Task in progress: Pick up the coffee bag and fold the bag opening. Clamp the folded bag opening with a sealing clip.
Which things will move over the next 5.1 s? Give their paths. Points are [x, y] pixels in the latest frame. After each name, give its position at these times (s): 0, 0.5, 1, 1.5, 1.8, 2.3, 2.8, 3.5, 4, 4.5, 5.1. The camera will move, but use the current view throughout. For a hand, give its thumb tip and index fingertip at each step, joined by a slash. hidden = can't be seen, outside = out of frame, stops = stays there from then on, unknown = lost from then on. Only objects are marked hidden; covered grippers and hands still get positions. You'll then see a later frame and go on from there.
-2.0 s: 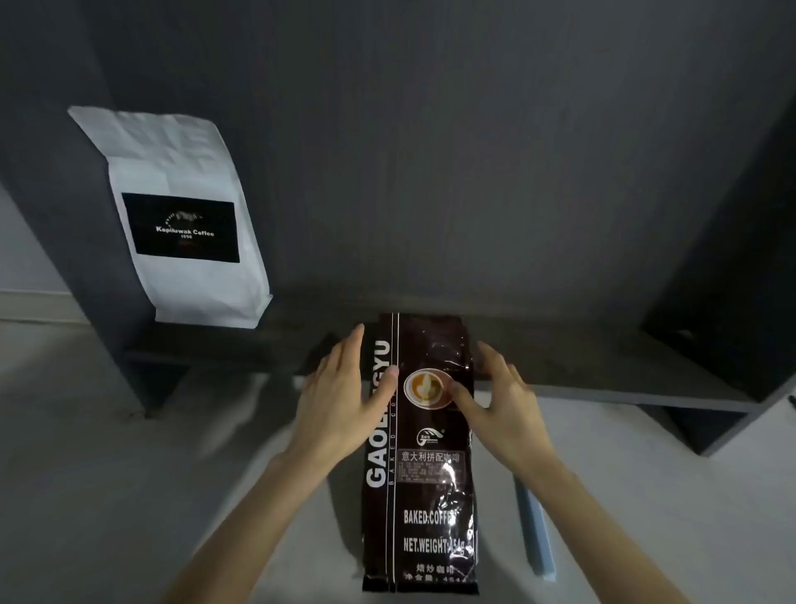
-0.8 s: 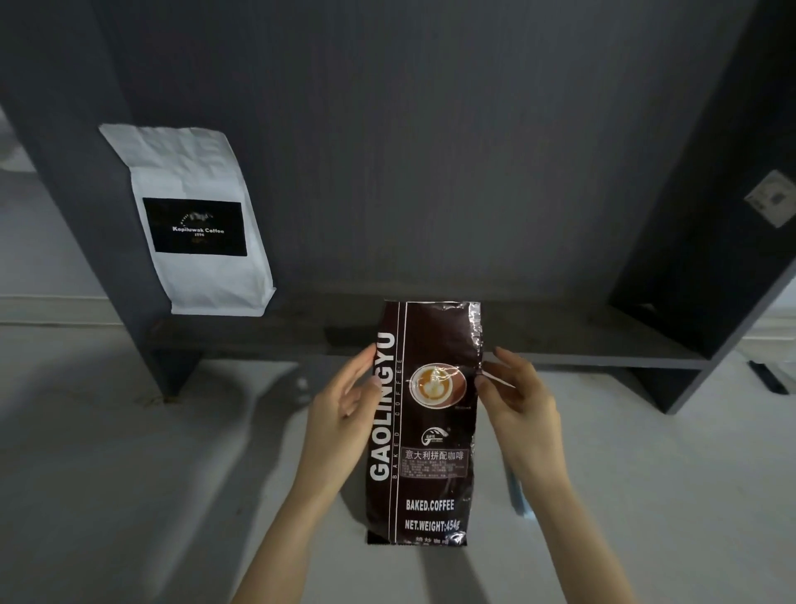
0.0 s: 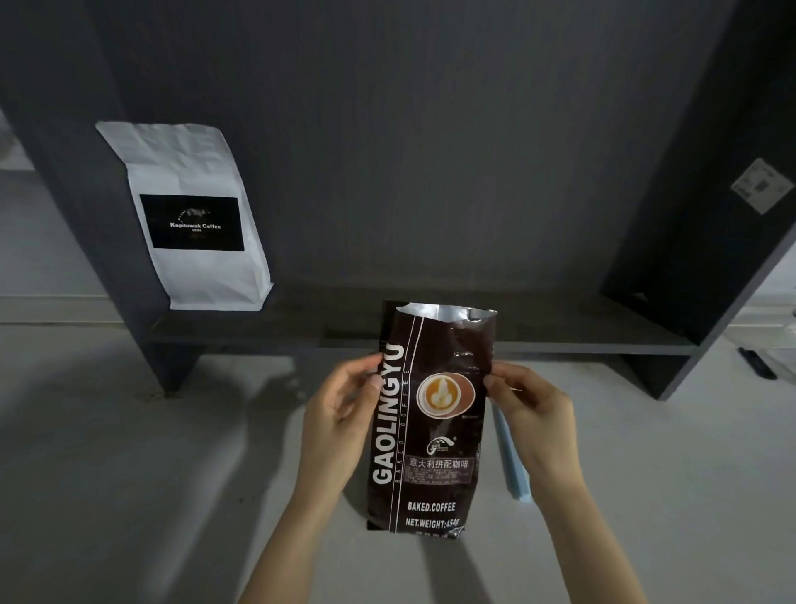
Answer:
dark brown coffee bag: [428, 438] [430, 442] [429, 450] [429, 457] [427, 457] [425, 451] [426, 457] [426, 425] [422, 428] stops
light blue sealing clip: [511, 451] [511, 451] [511, 451] [511, 451] [511, 451] [511, 451] [511, 451] [511, 451] [511, 451] [509, 439] [509, 430]
left hand: [382, 377]/[388, 360] [384, 378]/[383, 355] [380, 385]/[388, 375] [379, 371]/[395, 384] [392, 401]/[394, 372] [397, 412]/[390, 370] [404, 428]/[393, 399] [403, 397]/[397, 391] [396, 400]/[395, 390] [397, 404]/[393, 396] [394, 408]/[396, 398]
right hand: [487, 377]/[482, 368] [489, 382]/[483, 378] [490, 386]/[484, 380] [542, 364]/[490, 385] [499, 386]/[479, 376] [459, 431]/[469, 378] [464, 429]/[467, 412] [461, 398]/[465, 390] [487, 389]/[481, 373] [503, 455]/[518, 430] [525, 452]/[520, 430]

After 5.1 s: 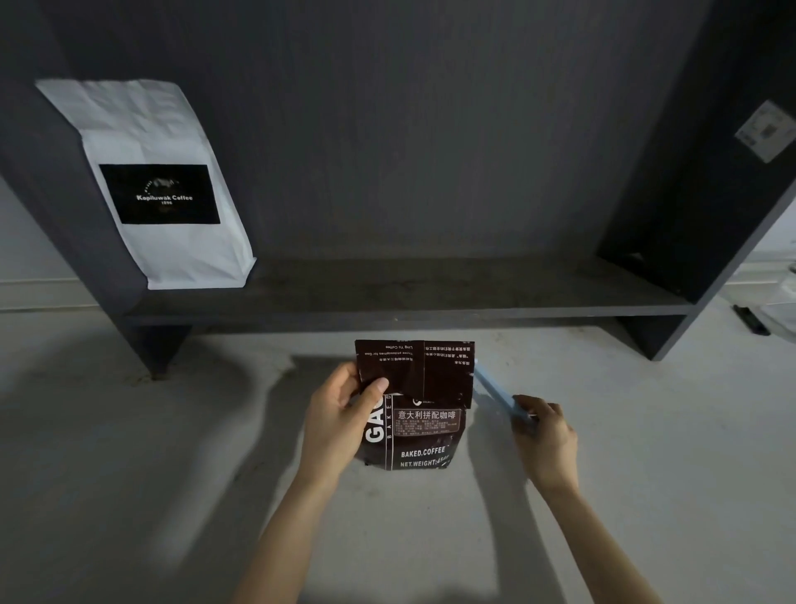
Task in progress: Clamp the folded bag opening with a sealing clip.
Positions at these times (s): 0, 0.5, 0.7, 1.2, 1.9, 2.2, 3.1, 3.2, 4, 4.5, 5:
light blue sealing clip: [504, 397] [502, 329] [470, 353] [429, 385] [423, 376] [428, 392] [430, 399] [432, 383] [396, 340] [392, 357] [392, 361]
left hand: [386, 380]/[387, 370] [391, 380]/[370, 341] [391, 381]/[400, 359] [383, 361]/[398, 360] [366, 356]/[389, 358] [365, 353]/[384, 352] [370, 357]/[382, 344] [364, 358]/[378, 337] [367, 378]/[359, 339] [365, 379]/[354, 335] [373, 373]/[353, 330]
right hand: [519, 418]/[515, 396] [516, 357]/[516, 336] [497, 374]/[490, 352] [468, 398]/[449, 373] [464, 387]/[454, 360] [476, 415]/[467, 397] [518, 414]/[494, 401] [529, 397]/[510, 385] [482, 348]/[473, 320] [472, 345]/[463, 324] [476, 351]/[469, 334]

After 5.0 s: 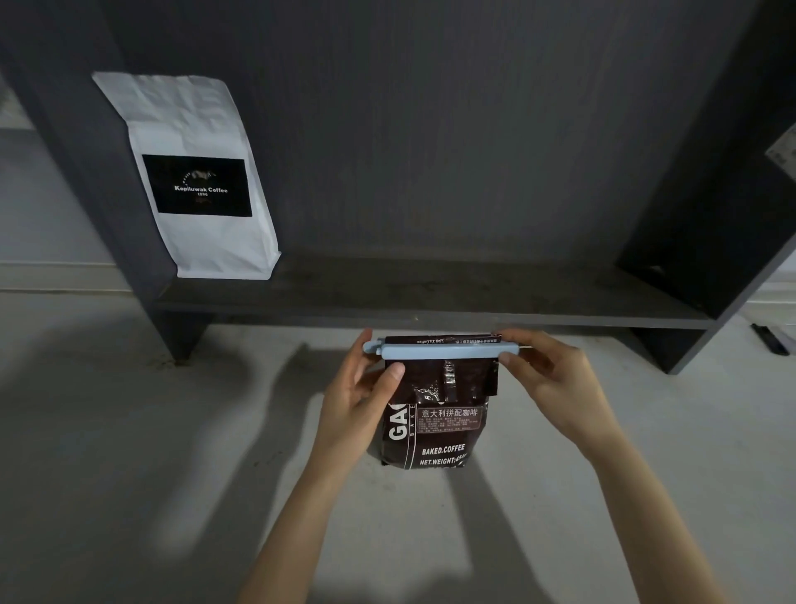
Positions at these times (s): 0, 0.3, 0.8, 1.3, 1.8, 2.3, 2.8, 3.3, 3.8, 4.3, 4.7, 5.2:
left hand: [398, 368]/[379, 326] [404, 357]/[400, 330] [402, 357]/[406, 346] [395, 355]/[403, 341] [395, 355]/[400, 344] [396, 353]/[403, 344] [396, 360]/[402, 340] [393, 361]/[396, 347] [393, 360]/[391, 341] [385, 360]/[388, 336] [382, 361]/[387, 341] [383, 361]/[384, 351]
right hand: [500, 352]/[495, 335] [501, 355]/[492, 338] [423, 348]/[424, 314] [409, 349]/[404, 328] [409, 348]/[404, 326] [413, 345]/[407, 324] [412, 347]/[400, 325] [410, 350]/[396, 329] [410, 350]/[398, 330] [384, 351]/[384, 338] [390, 354]/[387, 336] [393, 354]/[386, 334]

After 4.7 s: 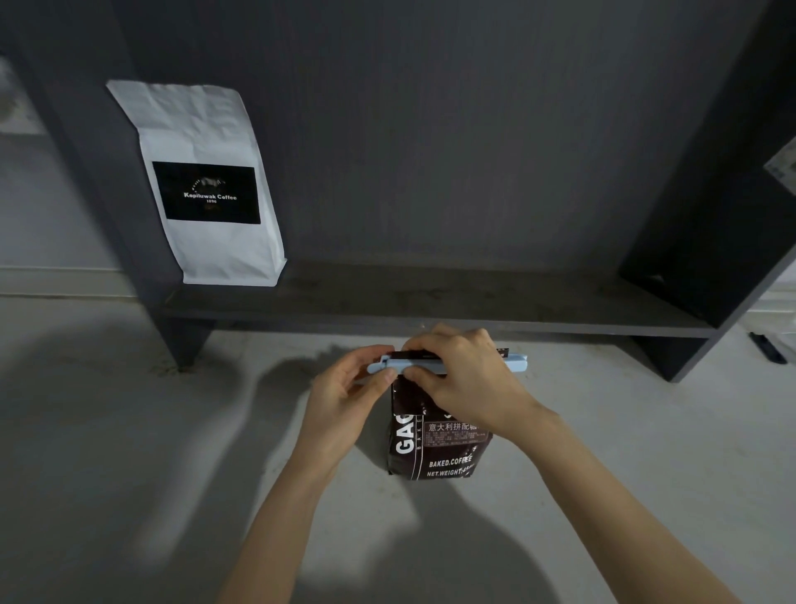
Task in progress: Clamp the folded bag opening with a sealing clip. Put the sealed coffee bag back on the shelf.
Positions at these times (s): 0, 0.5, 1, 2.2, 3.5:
dark brown coffee bag: [439, 416] [437, 420] [442, 416] [439, 399] [324, 220]
light blue sealing clip: [448, 365] [448, 368] [451, 365] [440, 335] [322, 157]
left hand: [394, 369]/[400, 349] [394, 369]/[396, 359] [398, 368]/[402, 349] [406, 437]/[407, 399] [292, 242]/[292, 222]
right hand: [402, 362]/[398, 344] [405, 362]/[398, 342] [409, 359]/[414, 323] [476, 424]/[470, 387] [360, 241]/[360, 218]

